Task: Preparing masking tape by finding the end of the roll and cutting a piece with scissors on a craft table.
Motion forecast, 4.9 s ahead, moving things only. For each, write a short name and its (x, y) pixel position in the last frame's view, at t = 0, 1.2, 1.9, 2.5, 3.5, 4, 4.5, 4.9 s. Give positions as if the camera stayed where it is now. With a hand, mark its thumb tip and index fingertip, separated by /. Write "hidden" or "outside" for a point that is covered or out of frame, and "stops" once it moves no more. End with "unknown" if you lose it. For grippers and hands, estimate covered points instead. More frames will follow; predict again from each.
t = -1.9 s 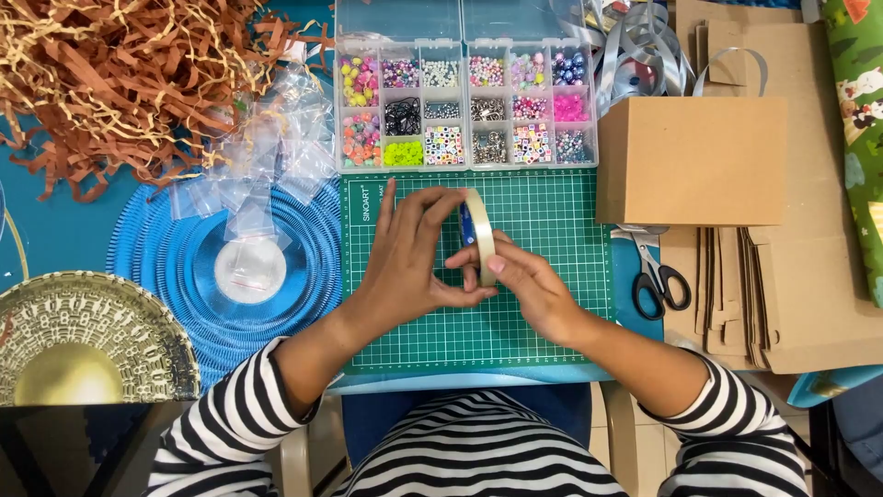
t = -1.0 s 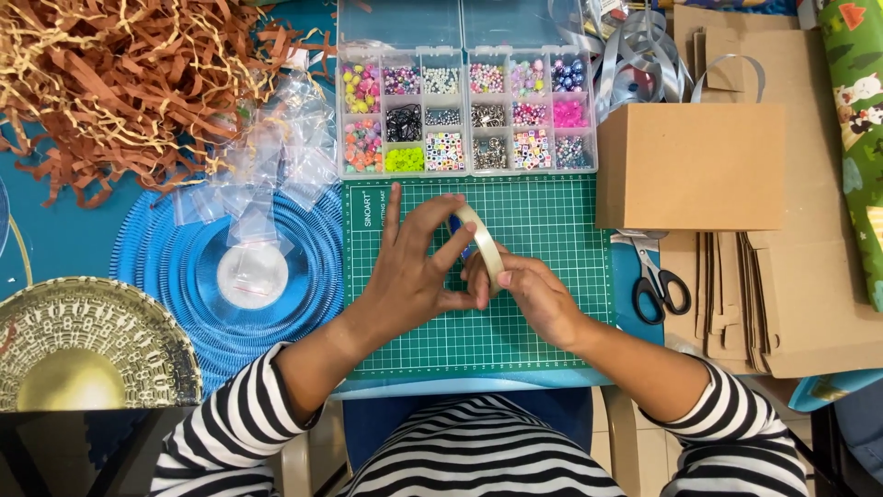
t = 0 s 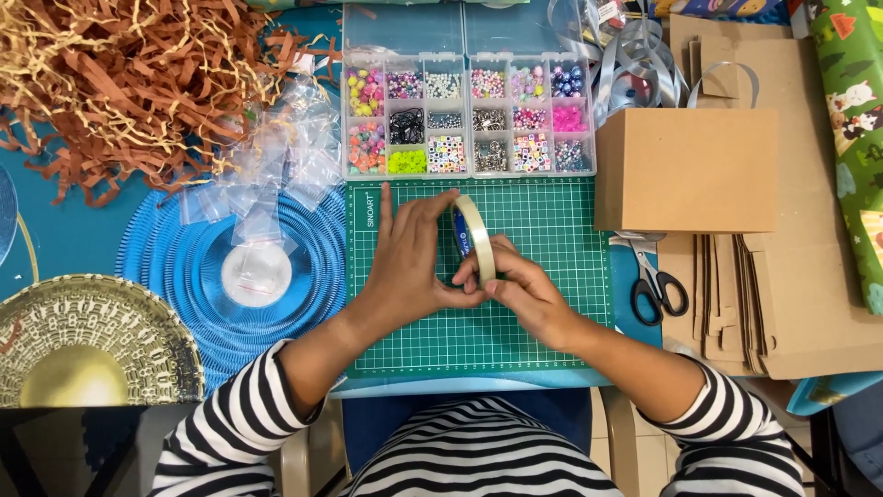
left hand: (492, 295)/(455, 192) (489, 286)/(471, 200) (492, 289)/(461, 186) (490, 284)/(456, 187) (489, 291)/(469, 203) (490, 292)/(471, 203) (492, 285)/(459, 188) (482, 288)/(470, 200)
right hand: (484, 284)/(456, 281) (495, 272)/(467, 286) (488, 271)/(465, 285) (488, 255)/(455, 263) (488, 264)/(472, 290) (494, 258)/(485, 289) (490, 269)/(463, 277) (495, 256)/(467, 283)

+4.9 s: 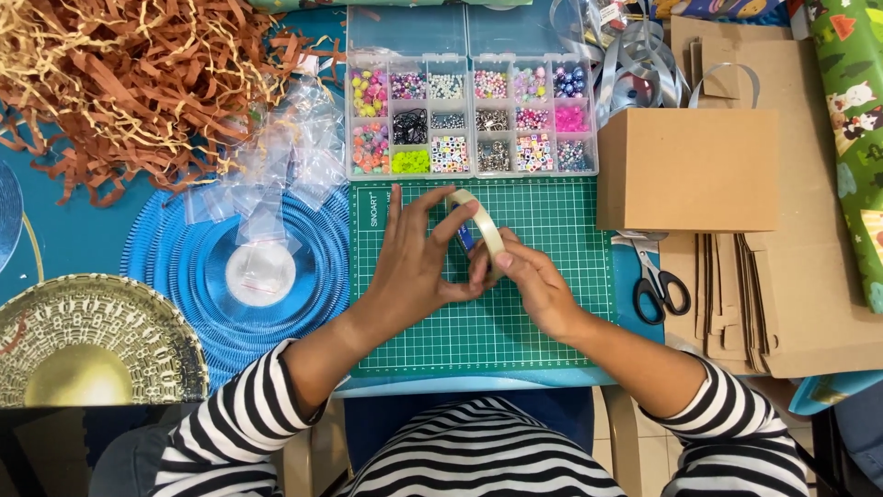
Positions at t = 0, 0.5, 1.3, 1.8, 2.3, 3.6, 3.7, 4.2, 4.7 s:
left hand: (486, 288)/(475, 200) (493, 295)/(480, 206) (494, 287)/(466, 191) (495, 284)/(462, 185) (500, 284)/(451, 174) (491, 291)/(460, 185) (493, 289)/(453, 180) (489, 284)/(480, 203) (501, 301)/(473, 193)
right hand: (499, 255)/(471, 282) (496, 268)/(472, 286) (493, 275)/(461, 284) (494, 275)/(461, 278) (494, 262)/(467, 261) (490, 282)/(465, 266) (489, 281)/(464, 269) (495, 273)/(459, 259) (491, 284)/(461, 277)

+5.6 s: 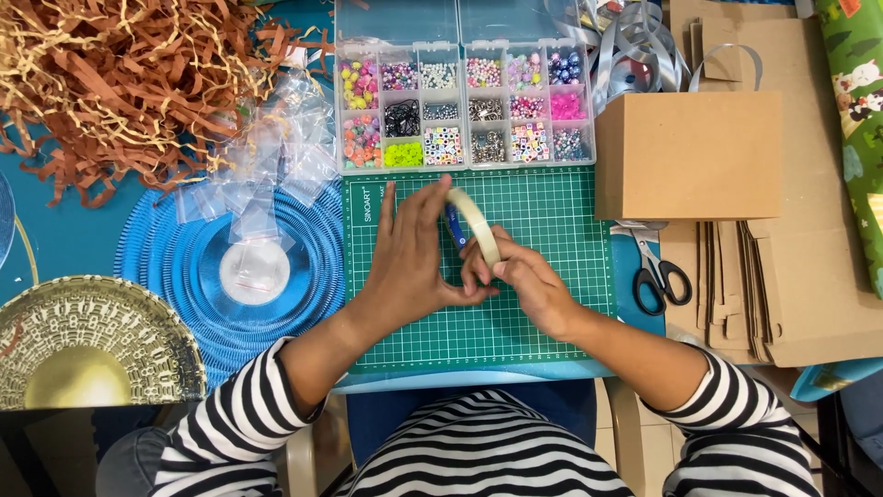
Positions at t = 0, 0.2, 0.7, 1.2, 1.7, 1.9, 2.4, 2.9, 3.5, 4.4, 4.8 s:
masking tape roll with blue core: (473, 231) (475, 235) (474, 227) (477, 226) (501, 231) (490, 226) (490, 238) stops
left hand: (493, 289)/(455, 180) (482, 284)/(464, 187) (510, 380)/(517, 330) outside/(671, 490) (487, 268)/(523, 207) (493, 270)/(501, 192) (504, 291)/(484, 185) (509, 295)/(479, 190) (511, 305)/(487, 199) (515, 292)/(493, 214) (514, 281)/(521, 247)
right hand: (493, 268)/(476, 288) (495, 263)/(479, 286) (501, 264)/(485, 272) (505, 255)/(485, 265) (504, 226)/(477, 227) (492, 252)/(463, 248) (508, 275)/(462, 274) (501, 265)/(463, 267) (507, 281)/(493, 311) (512, 278)/(495, 301) (520, 276)/(499, 291)

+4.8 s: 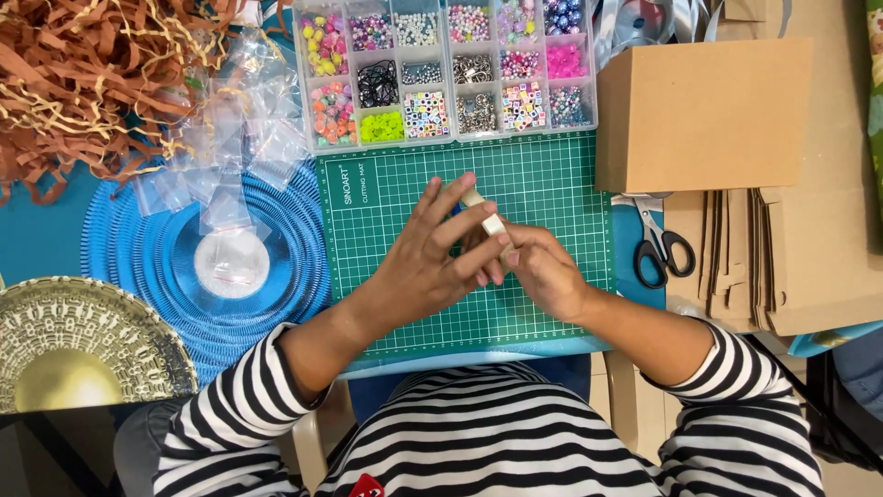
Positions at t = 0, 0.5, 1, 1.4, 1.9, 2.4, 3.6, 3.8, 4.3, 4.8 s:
left hand: (507, 267)/(513, 237) (506, 281)/(471, 184) (507, 277)/(487, 201) (504, 274)/(482, 206) (501, 280)/(464, 190) (503, 254)/(486, 230) (473, 223)/(511, 255) (477, 244)/(506, 251) (500, 280)/(463, 199) (497, 259)/(485, 252)
right hand: (514, 262)/(492, 277) (503, 267)/(486, 287) (504, 265)/(490, 281) (505, 266)/(494, 285) (503, 269)/(486, 287) (509, 269)/(488, 287) (522, 263)/(498, 270) (519, 263)/(499, 270) (497, 270)/(479, 287) (511, 265)/(489, 279)

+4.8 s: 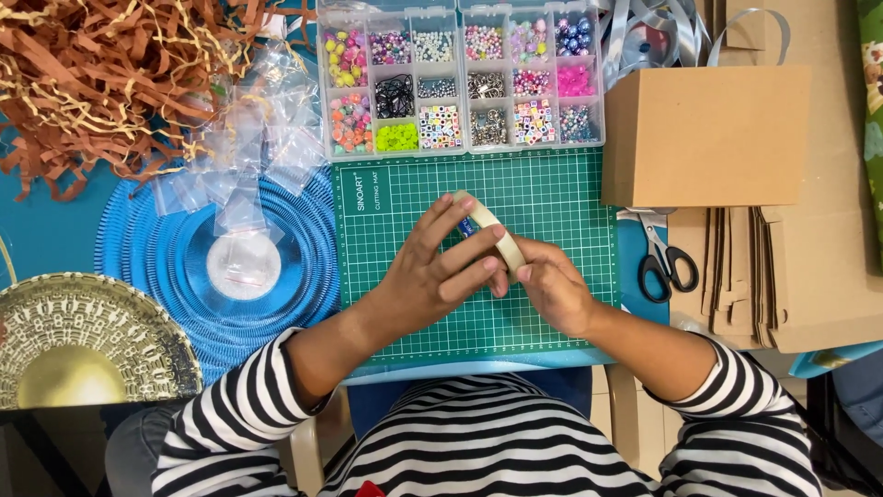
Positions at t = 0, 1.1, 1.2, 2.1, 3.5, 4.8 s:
left hand: (505, 268)/(497, 259) (501, 258)/(491, 240) (500, 255)/(495, 244) (512, 285)/(481, 225) (503, 266)/(484, 240) (505, 282)/(478, 209)
right hand: (519, 274)/(497, 287) (517, 279)/(497, 300) (517, 278)/(497, 299) (515, 282)/(494, 301) (518, 279)/(495, 299) (519, 283)/(506, 304)

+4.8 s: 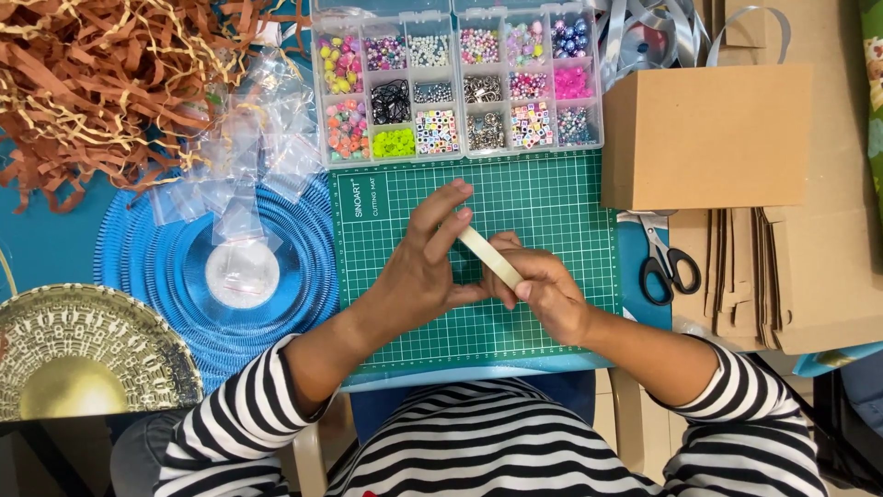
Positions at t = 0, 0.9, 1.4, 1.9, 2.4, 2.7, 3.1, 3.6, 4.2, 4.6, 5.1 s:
masking tape roll with blue core: (487, 254) (489, 249) (494, 254) (488, 254) (481, 269) (484, 279) (483, 272) (486, 261) (487, 272) (477, 265) (478, 276)
left hand: (505, 287)/(475, 215) (488, 247)/(488, 249) (485, 248)/(509, 263) (465, 247)/(477, 222) (484, 278)/(485, 259) (493, 289)/(494, 268) (498, 292)/(501, 273) (487, 279)/(471, 241) (488, 288)/(488, 277) (491, 293)/(493, 278) (482, 292)/(481, 276)
right hand: (518, 289)/(506, 310) (520, 283)/(508, 305) (523, 289)/(494, 290) (530, 283)/(510, 298) (524, 277)/(504, 290) (512, 287)/(516, 297) (504, 292)/(513, 296) (541, 267)/(530, 285) (514, 291)/(512, 296) (497, 297)/(507, 290) (518, 291)/(492, 303)

